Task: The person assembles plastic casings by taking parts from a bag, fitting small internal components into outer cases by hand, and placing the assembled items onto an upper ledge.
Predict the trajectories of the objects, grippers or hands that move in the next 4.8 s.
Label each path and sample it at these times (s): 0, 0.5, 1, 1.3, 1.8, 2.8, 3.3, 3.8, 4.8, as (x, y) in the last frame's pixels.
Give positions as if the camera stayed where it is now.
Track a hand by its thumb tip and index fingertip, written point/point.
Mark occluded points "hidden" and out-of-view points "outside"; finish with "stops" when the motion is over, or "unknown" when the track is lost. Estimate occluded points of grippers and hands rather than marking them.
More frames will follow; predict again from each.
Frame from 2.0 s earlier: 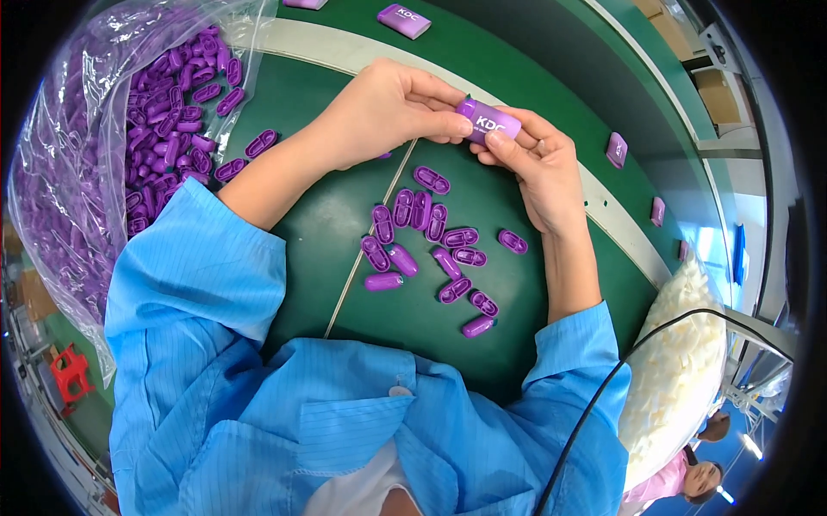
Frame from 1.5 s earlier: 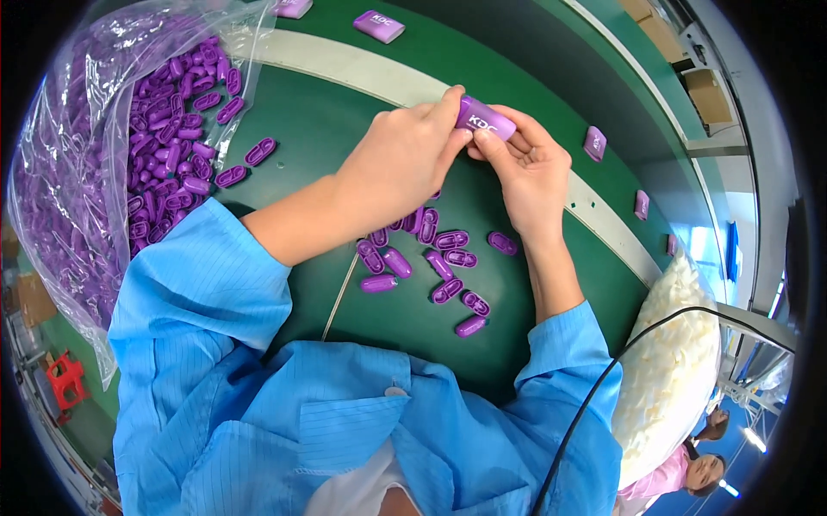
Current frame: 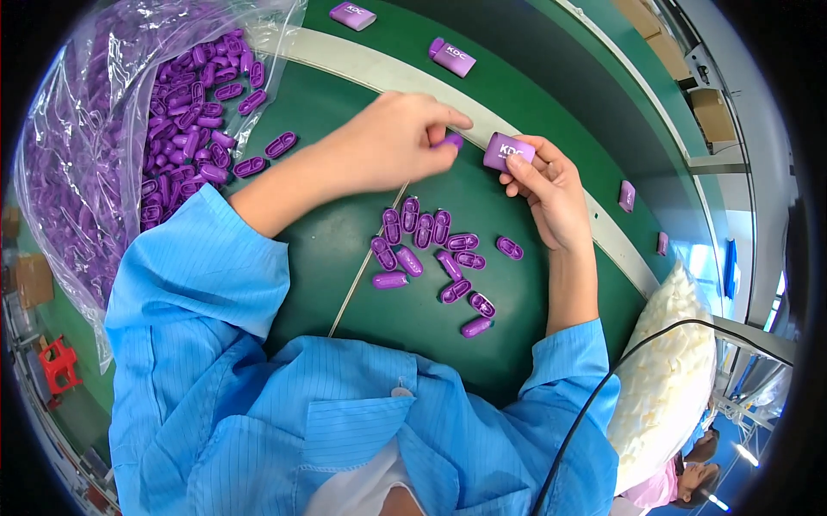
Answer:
purple KDC case: (454, 58) (454, 58) (514, 96) (520, 119) (504, 121) (484, 144) (458, 46) (353, 6) (353, 6)
purple KDC case: (508, 154) (469, 199) stops
purple KDC case: (627, 196) (627, 196) (627, 196) (627, 196) (627, 196) (627, 196) (571, 139) (514, 143) (499, 128)
small purple oval cap: (437, 48) (423, 36) (473, 47) (501, 99) (482, 106) hidden hidden hidden hidden
small purple oval cap: (450, 142) (431, 154) (431, 154) (431, 154) (431, 154) (431, 154) (431, 154) (440, 161) (475, 112)
left hand: (447, 156)/(459, 136) (419, 27)/(410, 28) (462, 64)/(456, 55) (484, 114)/(489, 99) (479, 128)/(488, 103) (478, 59)/(520, 127) (459, 33)/(452, 21) (439, 161)/(434, 145) (472, 130)/(479, 103)
right hand: (509, 155)/(505, 143) (463, 61)/(481, 55) (506, 104)/(509, 92) (509, 129)/(507, 113) (502, 141)/(508, 121) (467, 154)/(460, 129) (567, 107)/(581, 103) (526, 140)/(515, 131) (499, 135)/(499, 115)

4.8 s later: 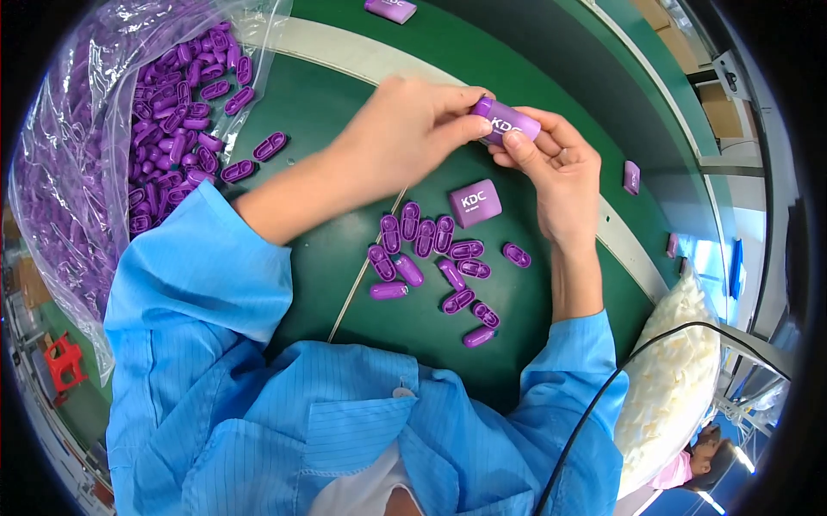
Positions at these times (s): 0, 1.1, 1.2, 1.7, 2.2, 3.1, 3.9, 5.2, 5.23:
purple KDC case: (474, 203) (474, 203) (474, 203) (474, 203) (474, 203) (474, 203) (489, 198) (504, 138) (503, 137)
purple KDC case: (508, 125) (458, 35) (454, 39) (365, 4) stops
purple KDC case: (631, 177) (616, 149) (613, 155) (507, 127) (512, 125) (468, 44) (385, 15) stops
small purple oval cap: (383, 157) (383, 157) (383, 157) (472, 100) (485, 110) hidden hidden hidden hidden
small purple oval cap: (410, 221) (410, 221) (410, 221) (410, 221) (410, 221) (410, 221) hidden (482, 119) (481, 118)
left hand: (479, 128)/(487, 98) (456, 21)/(443, 21) (453, 23)/(441, 14) (466, 122)/(466, 107) (483, 128)/(487, 101) (457, 35)/(444, 34) (424, 217)/(432, 192) (476, 146)/(483, 112) (474, 146)/(480, 112)
right hand: (508, 133)/(508, 112) (608, 142)/(618, 139) (601, 145)/(612, 145) (512, 130)/(503, 117) (507, 136)/(510, 116) (649, 193)/(656, 191) (482, 205)/(497, 185) (495, 150)/(504, 126) (495, 149)/(506, 126)

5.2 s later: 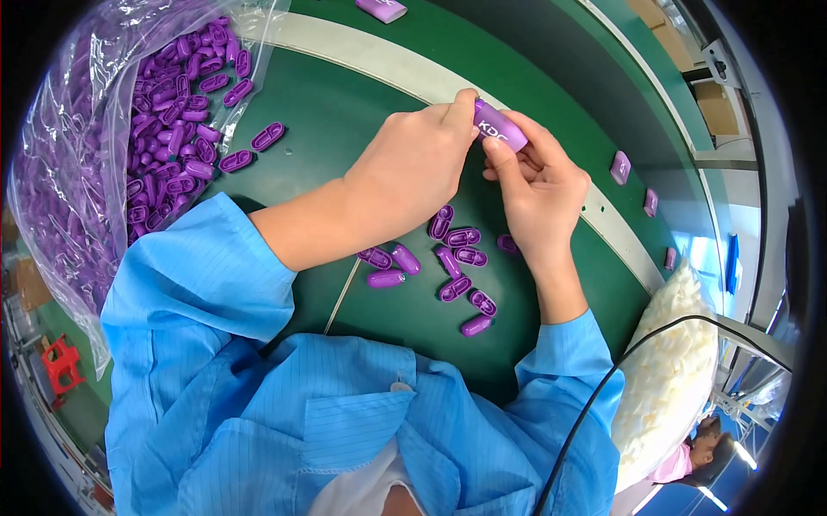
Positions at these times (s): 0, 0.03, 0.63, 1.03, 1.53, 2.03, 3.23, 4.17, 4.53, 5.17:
purple KDC case: (499, 126) (498, 125) (470, 49) outside stops
purple KDC case: (620, 166) (620, 166) (605, 163) (595, 161) (505, 117) (506, 129) (470, 39) outside stops
purple KDC case: (650, 201) (650, 201) (650, 201) (650, 201) (650, 201) (650, 201) (618, 154) (510, 128) stops
small purple oval cap: (424, 220) (424, 220) (424, 220) (434, 208) (475, 103) (478, 113) hidden hidden hidden hidden
small purple oval cap: (384, 222) (384, 222) (384, 222) (384, 222) (384, 222) (384, 222) (384, 222) (484, 111) (483, 117) (488, 117)
left hand: (471, 135)/(478, 102) (470, 135)/(475, 101) (465, 51)/(455, 34) (428, 218)/(427, 195) (479, 117)/(489, 91) (474, 131)/(475, 116) (448, 45)/(439, 31) (480, 126)/(485, 115) (477, 136)/(479, 120) (483, 136)/(489, 115)
right hand: (490, 140)/(499, 116) (490, 139)/(501, 116) (610, 126)/(619, 119) (570, 153)/(589, 147) (504, 119)/(497, 109) (497, 139)/(499, 118) (611, 142)/(621, 150) (503, 133)/(498, 120) (502, 143)/(498, 121) (499, 145)/(503, 120)

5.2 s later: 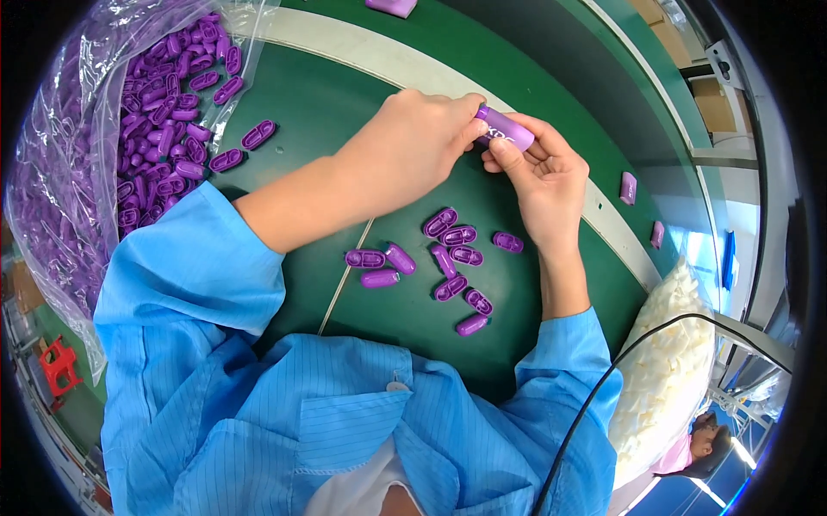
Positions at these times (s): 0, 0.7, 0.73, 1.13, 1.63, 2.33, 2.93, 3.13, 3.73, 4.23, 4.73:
purple KDC case: (505, 129) (471, 45) (471, 45) outside stops
purple KDC case: (628, 187) (619, 178) (616, 175) (569, 142) (540, 127) (510, 124) (509, 129) (508, 117) (461, 47) stops
purple KDC case: (656, 233) (656, 233) (656, 233) (656, 233) (656, 233) (656, 233) (656, 233) (656, 233) (619, 185) (511, 125) (513, 128)
small purple oval cap: (508, 241) (508, 241) (508, 241) (508, 241) (502, 187) (486, 107) (487, 113) hidden hidden hidden hidden
small purple oval cap: (439, 222) (439, 222) (439, 222) (439, 222) (439, 222) (439, 222) (439, 222) (439, 222) (439, 222) (471, 113) (480, 111)
left hand: (477, 132)/(483, 110) (455, 28)/(440, 27) (455, 27)/(440, 26) (511, 227)/(509, 207) (502, 221)/(500, 204) (480, 121)/(490, 107) (479, 141)/(483, 112) (490, 120)/(477, 104) (446, 173)/(444, 153) (476, 117)/(474, 103) (479, 132)/(478, 117)
right hand: (493, 141)/(498, 115) (619, 167)/(623, 166) (619, 165)/(623, 165) (574, 148)/(568, 134) (546, 131)/(537, 118) (503, 134)/(502, 110) (504, 138)/(506, 114) (506, 124)/(507, 104) (617, 172)/(624, 175) (508, 127)/(500, 115) (506, 133)/(504, 116)

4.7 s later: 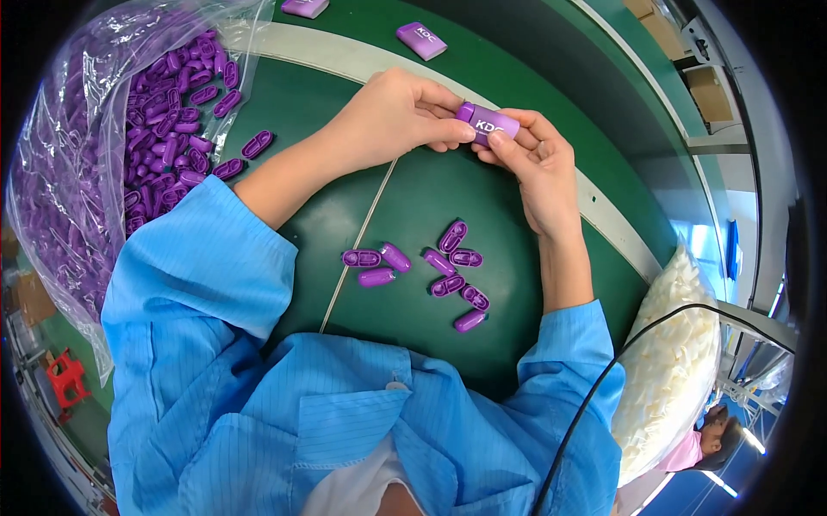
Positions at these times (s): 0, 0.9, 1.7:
purple KDC case: (492, 125) (487, 130) (515, 85)
left hand: (466, 133)/(465, 118) (463, 141)/(469, 108) (485, 102)/(480, 56)
right hand: (492, 132)/(491, 115) (481, 142)/(479, 125) (520, 93)/(528, 85)

